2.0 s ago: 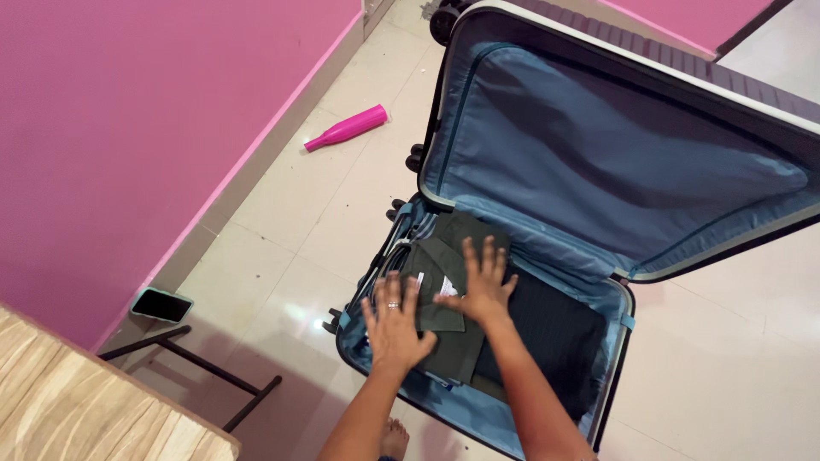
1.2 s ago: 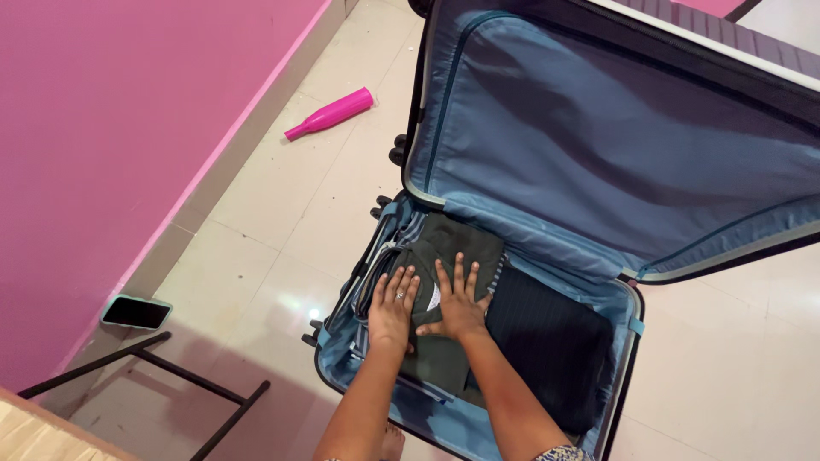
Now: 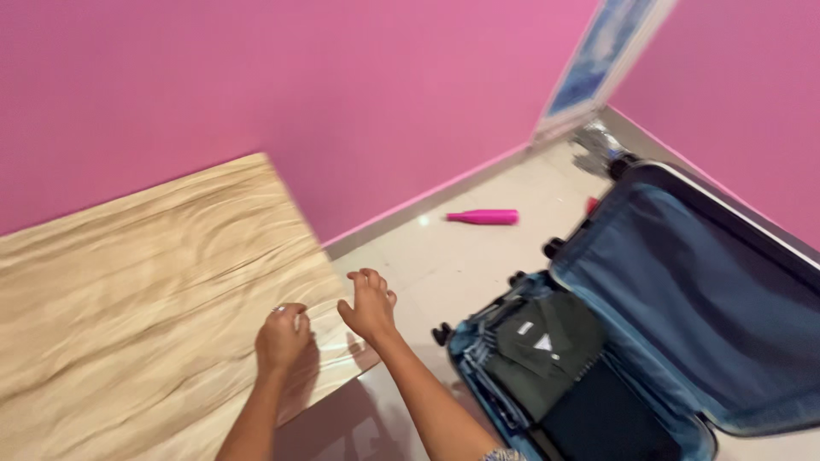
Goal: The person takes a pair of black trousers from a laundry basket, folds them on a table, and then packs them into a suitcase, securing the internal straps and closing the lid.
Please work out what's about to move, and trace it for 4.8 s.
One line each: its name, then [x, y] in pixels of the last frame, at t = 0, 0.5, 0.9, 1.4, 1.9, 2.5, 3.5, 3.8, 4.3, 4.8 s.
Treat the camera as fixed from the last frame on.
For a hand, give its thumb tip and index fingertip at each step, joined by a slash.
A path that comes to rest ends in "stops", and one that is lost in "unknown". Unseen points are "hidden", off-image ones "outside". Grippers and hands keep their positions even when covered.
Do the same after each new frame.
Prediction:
left hand: [304, 313]/[303, 308] [75, 402]/[66, 393] outside outside outside outside outside outside outside outside
right hand: [341, 305]/[352, 275] [185, 359]/[187, 330] [81, 378]/[75, 380] outside outside outside outside outside outside outside

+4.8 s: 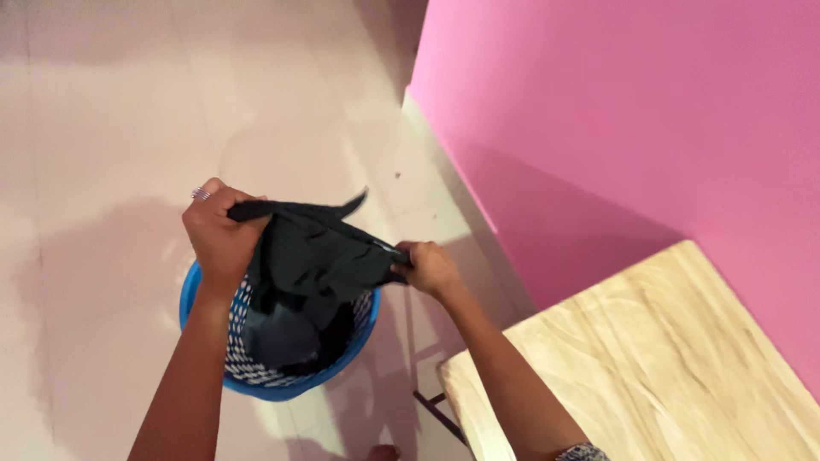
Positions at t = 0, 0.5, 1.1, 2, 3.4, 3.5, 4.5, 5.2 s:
black trousers: [314, 256] [490, 310] outside outside outside outside outside outside
left hand: [269, 204]/[258, 205] [409, 117]/[376, 114] outside outside outside outside [674, 320]/[694, 331] [672, 354]/[692, 334]
right hand: [392, 270]/[396, 256] [560, 161]/[556, 154] outside outside [785, 459]/[794, 444] outside outside outside

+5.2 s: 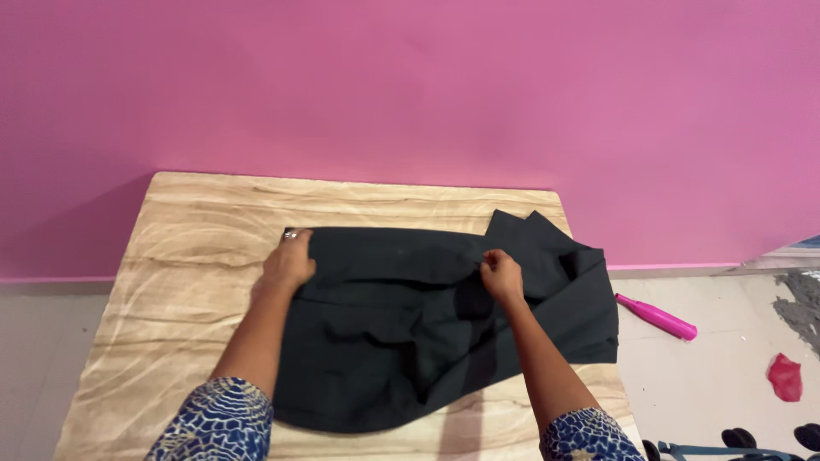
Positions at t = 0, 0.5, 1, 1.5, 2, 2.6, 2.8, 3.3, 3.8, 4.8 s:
black trousers: [429, 320] [441, 318] [336, 306] [330, 265] [341, 267] [360, 279] [365, 295] [365, 300] [374, 277] [364, 279]
left hand: [311, 261]/[307, 230] [314, 256]/[314, 250] [186, 237]/[175, 218] [175, 222]/[133, 210] [326, 273]/[303, 248] [325, 272]/[299, 245] [326, 270]/[300, 243] [333, 237]/[329, 201] [301, 210]/[299, 197] [306, 272]/[285, 248]
right hand: [483, 263]/[486, 253] [492, 270]/[493, 246] [534, 266]/[539, 263] [543, 188]/[560, 173] [513, 274]/[507, 256] [637, 295]/[639, 294] [628, 394]/[630, 396] [538, 264]/[543, 238] [571, 232]/[570, 226] [556, 298]/[585, 288]

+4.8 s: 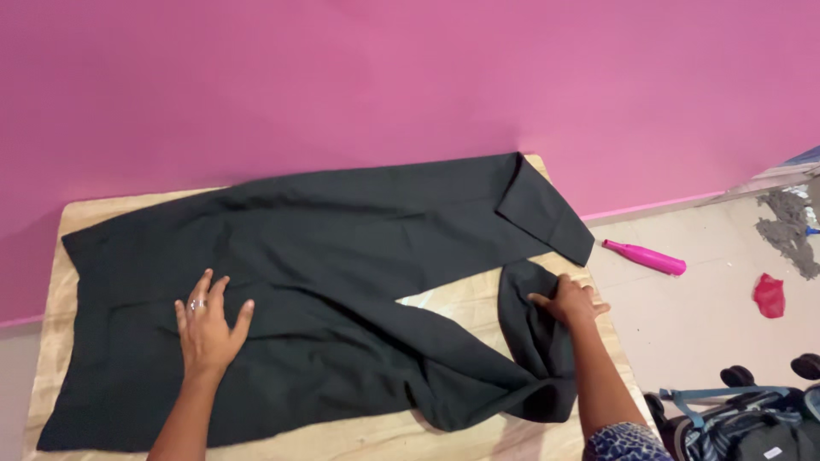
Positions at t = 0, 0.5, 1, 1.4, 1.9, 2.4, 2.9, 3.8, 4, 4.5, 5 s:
black trousers: [327, 295] [325, 312] [311, 307] [313, 309] [319, 324] [331, 309] [329, 303] [283, 298] [285, 296] [305, 252] [334, 256]
left hand: [249, 304]/[223, 280] [207, 384]/[177, 338] [196, 443]/[169, 393] [121, 443]/[135, 413] outside/[140, 426] outside/[136, 409] [141, 441]/[136, 401] [88, 442]/[94, 413] [81, 408]/[73, 383] [59, 246]/[61, 232] [154, 221]/[130, 203]
right hand: [531, 298]/[561, 283] [626, 300]/[644, 305] [594, 360]/[632, 389] [634, 301]/[613, 302] [568, 289]/[586, 302] [479, 239]/[485, 214] [470, 283]/[476, 264] [527, 304]/[522, 296] [539, 270]/[538, 268] [574, 174]/[573, 171] [517, 183]/[528, 168]

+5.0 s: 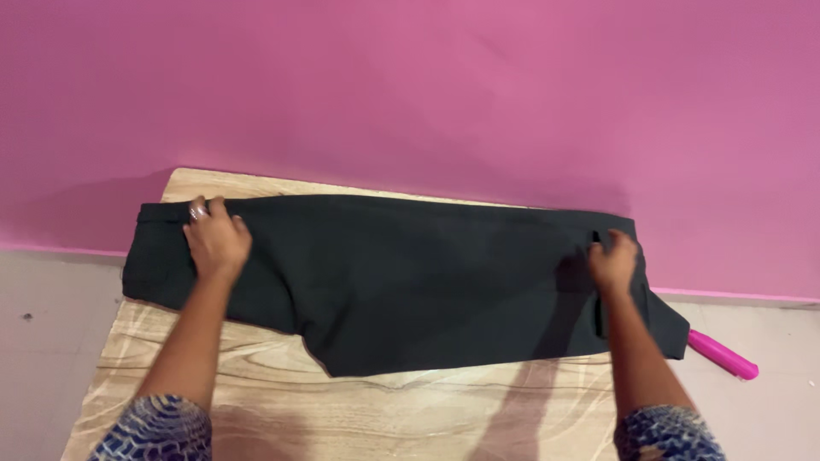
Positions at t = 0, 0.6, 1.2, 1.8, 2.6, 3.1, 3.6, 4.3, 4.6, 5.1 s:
black trousers: [397, 282] [379, 296] [364, 306] [367, 306] [386, 290] [394, 286] [436, 288] [456, 284] [454, 288] [404, 322]
left hand: [240, 218]/[222, 197] [248, 284]/[228, 252] [245, 249]/[242, 216] [248, 243]/[221, 220] [141, 289]/[137, 277] [202, 256]/[163, 243] [369, 300]/[358, 254] [308, 278]/[279, 283] [308, 286]/[301, 281] [217, 324]/[207, 315]
right hand: [597, 241]/[612, 228] [534, 293]/[550, 279] [549, 257]/[556, 233] [483, 235]/[507, 215] [307, 327]/[313, 288] [323, 289]/[330, 265] [412, 212]/[378, 214] [382, 281]/[406, 250] [385, 285]/[412, 254] [309, 324]/[335, 288]

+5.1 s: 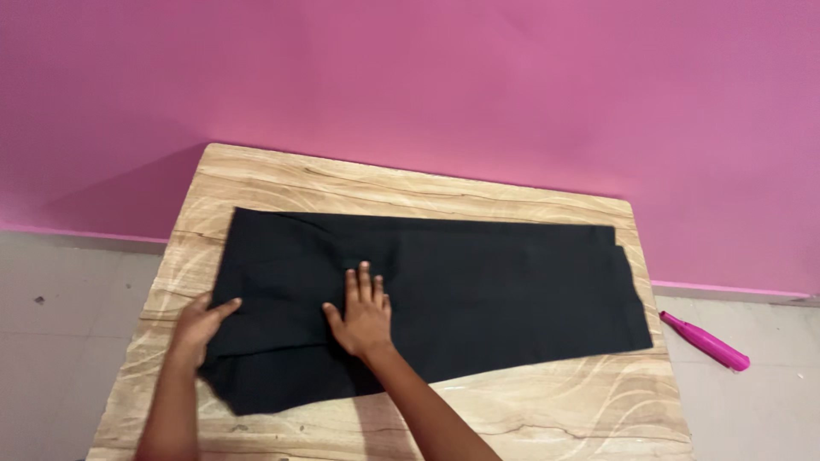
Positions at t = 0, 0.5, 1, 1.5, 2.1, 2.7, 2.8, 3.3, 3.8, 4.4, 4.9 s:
black trousers: [423, 305] [417, 312] [413, 309] [412, 298] [421, 297] [423, 291] [423, 292] [427, 287] [424, 281] [405, 285] [428, 284]
left hand: [246, 299]/[233, 291] [334, 246]/[336, 227] [327, 230]/[331, 225] [321, 222]/[313, 201] [376, 252]/[360, 220] [374, 254]/[357, 219] [375, 254]/[357, 220] [372, 253]/[355, 220] [368, 249]/[352, 219] [352, 245]/[335, 214] [235, 284]/[190, 301]
right hand: [335, 302]/[360, 267] [464, 253]/[463, 240] [466, 233]/[466, 229] [464, 235]/[474, 215] [567, 247]/[566, 222] [572, 230]/[571, 210] [573, 232]/[575, 212] [558, 222]/[566, 203] [475, 213]/[480, 205] [520, 259]/[541, 235] [356, 277]/[374, 255]

